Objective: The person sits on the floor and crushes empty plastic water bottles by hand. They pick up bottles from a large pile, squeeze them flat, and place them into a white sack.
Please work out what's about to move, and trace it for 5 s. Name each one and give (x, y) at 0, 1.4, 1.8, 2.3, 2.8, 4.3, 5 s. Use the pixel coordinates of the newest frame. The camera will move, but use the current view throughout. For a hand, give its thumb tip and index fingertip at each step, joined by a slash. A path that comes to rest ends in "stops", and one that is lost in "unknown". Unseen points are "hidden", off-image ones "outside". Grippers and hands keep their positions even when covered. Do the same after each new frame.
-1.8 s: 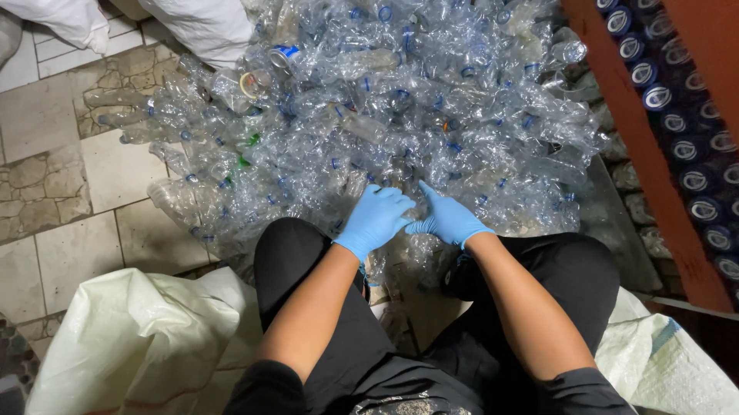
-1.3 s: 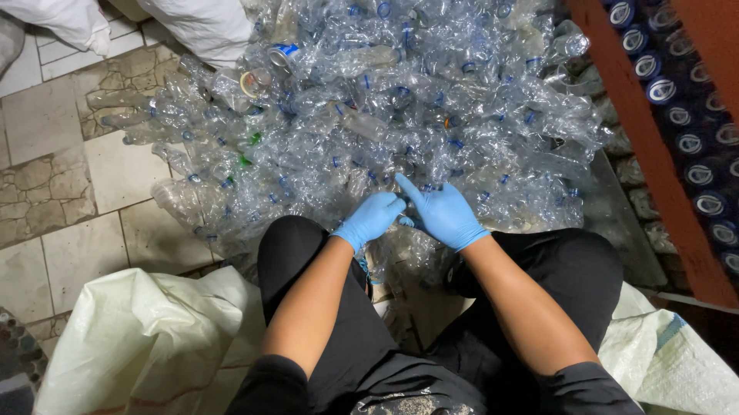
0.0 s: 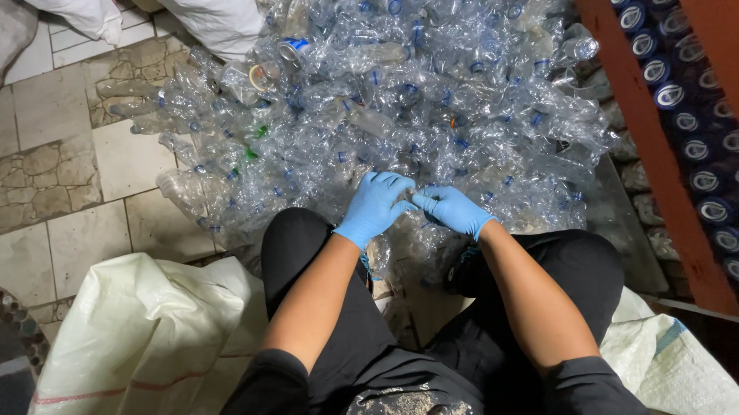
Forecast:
small clear plastic bottle: (411, 204) (404, 197) (401, 195) (307, 187) (68, 368) hidden hidden
left hand: (415, 205)/(413, 185) (401, 205)/(403, 196) (421, 208)/(401, 183) (336, 190)/(306, 178) (94, 354)/(56, 359) (388, 179)/(393, 141) (406, 142)/(398, 119)
right hand: (412, 197)/(414, 208) (406, 182)/(406, 173) (431, 176)/(424, 144) (468, 149)/(439, 124) (453, 167)/(429, 143) (523, 127)/(516, 106) (548, 124)/(536, 107)

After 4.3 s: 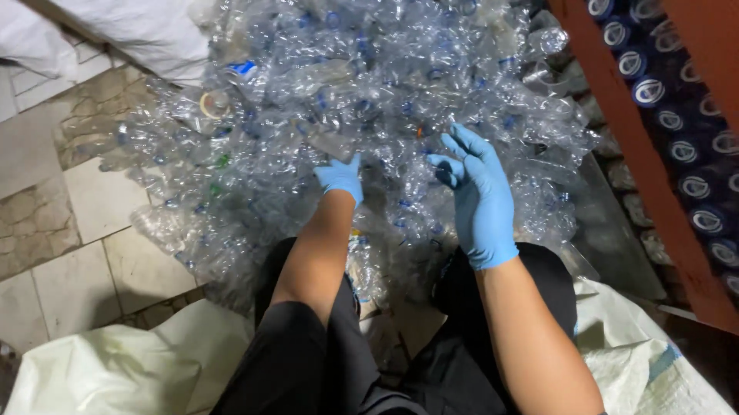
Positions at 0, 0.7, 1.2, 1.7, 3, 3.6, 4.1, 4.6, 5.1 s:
large clear bottle with blue neck: hidden (334, 129) (391, 181) (414, 203) (381, 226) (381, 259) (400, 245) (415, 227) (404, 215)
left hand: (357, 197)/(358, 155) (362, 164)/(351, 139) (383, 263)/(353, 211) (396, 276)/(358, 195) (405, 251)/(398, 231) (401, 289)/(390, 289) (381, 257)/(404, 234) (405, 275)/(395, 227) (401, 252)/(383, 216)
right hand: (465, 156)/(460, 129) (493, 151)/(483, 128) (446, 163)/(449, 133) (426, 162)/(439, 136) (357, 203)/(387, 186) (392, 211)/(379, 206) (410, 184)/(409, 186) (424, 171)/(432, 178) (414, 178)/(424, 177)

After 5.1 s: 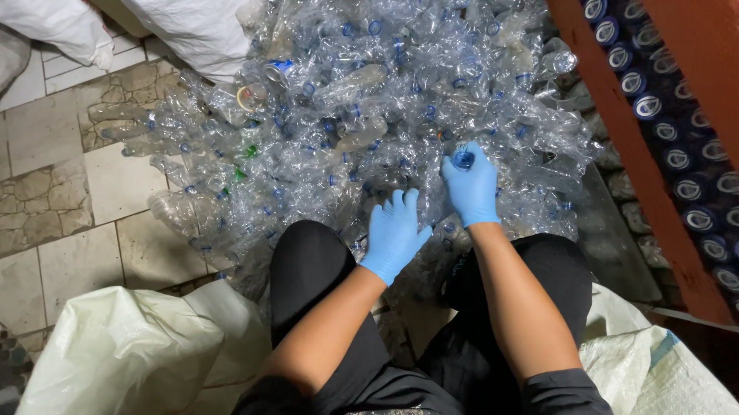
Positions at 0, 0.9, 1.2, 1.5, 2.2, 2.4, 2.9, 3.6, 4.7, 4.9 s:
large clear bottle with blue neck: (434, 194) (332, 216) (177, 287) (66, 358) (102, 314) (109, 305) (122, 288) stops
white woven sack with red stripe: (144, 352) (144, 352) (144, 352) (144, 352) (171, 396) (179, 387) (198, 360) outside outside outside
left hand: (427, 231)/(414, 195) (329, 269)/(285, 225) (173, 365)/(91, 353) outside (181, 385)/(138, 371) (165, 336)/(135, 329) (168, 285)/(139, 278) outside/(253, 384) outside outside
right hand: (443, 163)/(452, 163) (451, 142)/(429, 129) (429, 168)/(415, 164) (417, 175)/(410, 171) (420, 189)/(410, 186) (419, 199)/(411, 197) (436, 208)/(431, 211) (167, 372)/(128, 305) (156, 282)/(126, 280) (167, 276)/(130, 271)

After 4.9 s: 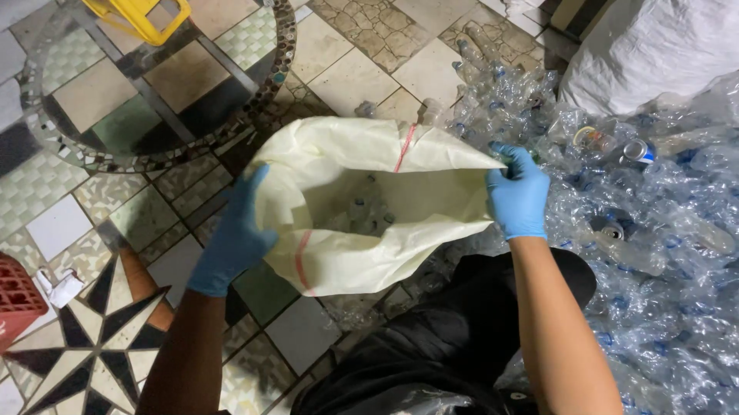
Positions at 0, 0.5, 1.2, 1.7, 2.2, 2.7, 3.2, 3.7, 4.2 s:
clear bottle with blue ring: hidden hidden hidden hidden hidden (589, 295) (629, 353) (588, 358) (577, 369)
white woven sack with red stripe: (369, 205) (380, 221) (401, 202) stops
left hand: (274, 230)/(271, 164) (309, 248)/(298, 189) (354, 177)/(356, 149) (376, 187)/(354, 166) (432, 233)/(440, 173) (571, 304)/(619, 266) (569, 331)/(626, 321) (541, 364)/(558, 365) (562, 392)/(563, 400)
right hand: (496, 175)/(491, 149) (479, 195)/(482, 176) (490, 215)/(497, 187) (667, 308)/(672, 298) (539, 335)/(562, 329) (577, 316)/(592, 315) (644, 369)/(620, 372) (611, 354)/(620, 354) (616, 363)/(625, 361)

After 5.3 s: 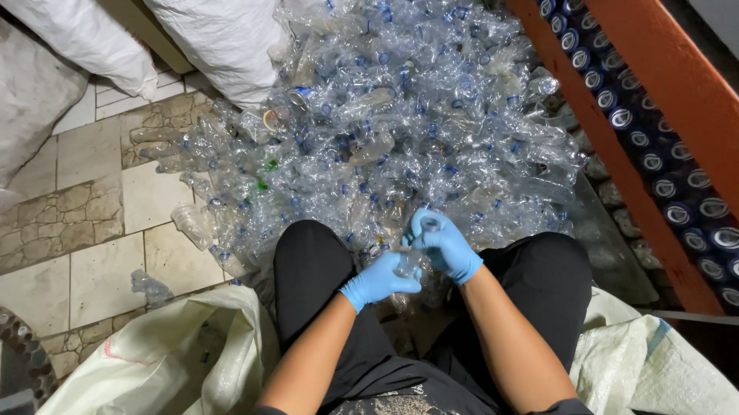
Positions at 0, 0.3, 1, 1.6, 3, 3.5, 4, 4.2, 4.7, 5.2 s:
clear bottle with blue ring: (413, 256) (415, 280) (406, 227) (411, 252) (160, 370) hidden hidden hidden hidden hidden
left hand: (424, 289)/(420, 278) (405, 322)/(403, 315) (407, 245)/(384, 241) (426, 275)/(410, 264) (163, 393)/(127, 381) (181, 360)/(122, 332) (370, 193)/(361, 162) (391, 169)/(385, 143) (377, 136)/(377, 119) (390, 198)/(404, 170)
right hand: (408, 245)/(415, 233) (425, 292)/(425, 273) (421, 205)/(416, 200) (408, 230)/(420, 229) (419, 212)/(412, 212) (421, 211)/(418, 210) (472, 146)/(467, 144) (442, 164)/(444, 157) (436, 186)/(439, 185) (433, 201)/(429, 154)

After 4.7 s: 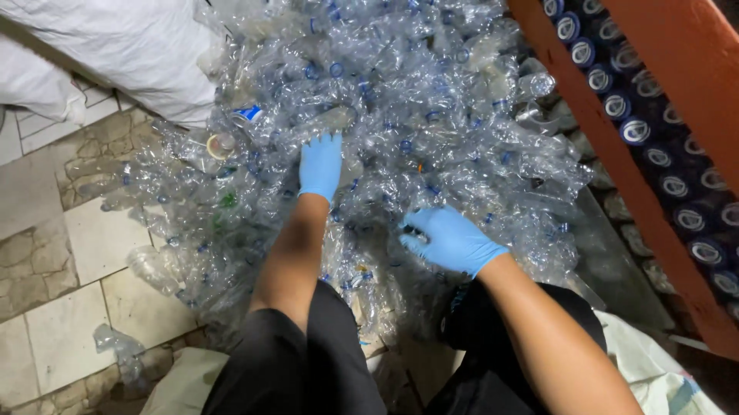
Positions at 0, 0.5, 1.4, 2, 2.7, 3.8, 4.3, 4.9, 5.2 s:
clear bluish plastic bottle: hidden (382, 244) (331, 294) (327, 378) (325, 294) (331, 332) (331, 282) (323, 353) (328, 334)
left hand: (337, 159)/(334, 139) (351, 262)/(363, 232) (318, 264)/(313, 277) (312, 385)/(293, 362) (315, 257)/(305, 264) (344, 300)/(332, 300) (321, 246)/(312, 261) (299, 347)/(291, 339) (334, 310)/(326, 315)
right hand: (406, 241)/(410, 236) (401, 276)/(391, 208) (346, 314)/(358, 297) (357, 385)/(323, 350) (338, 316)/(357, 297) (347, 372)/(346, 350) (346, 288)/(353, 283) (347, 344)/(324, 330) (343, 352)/(333, 346)

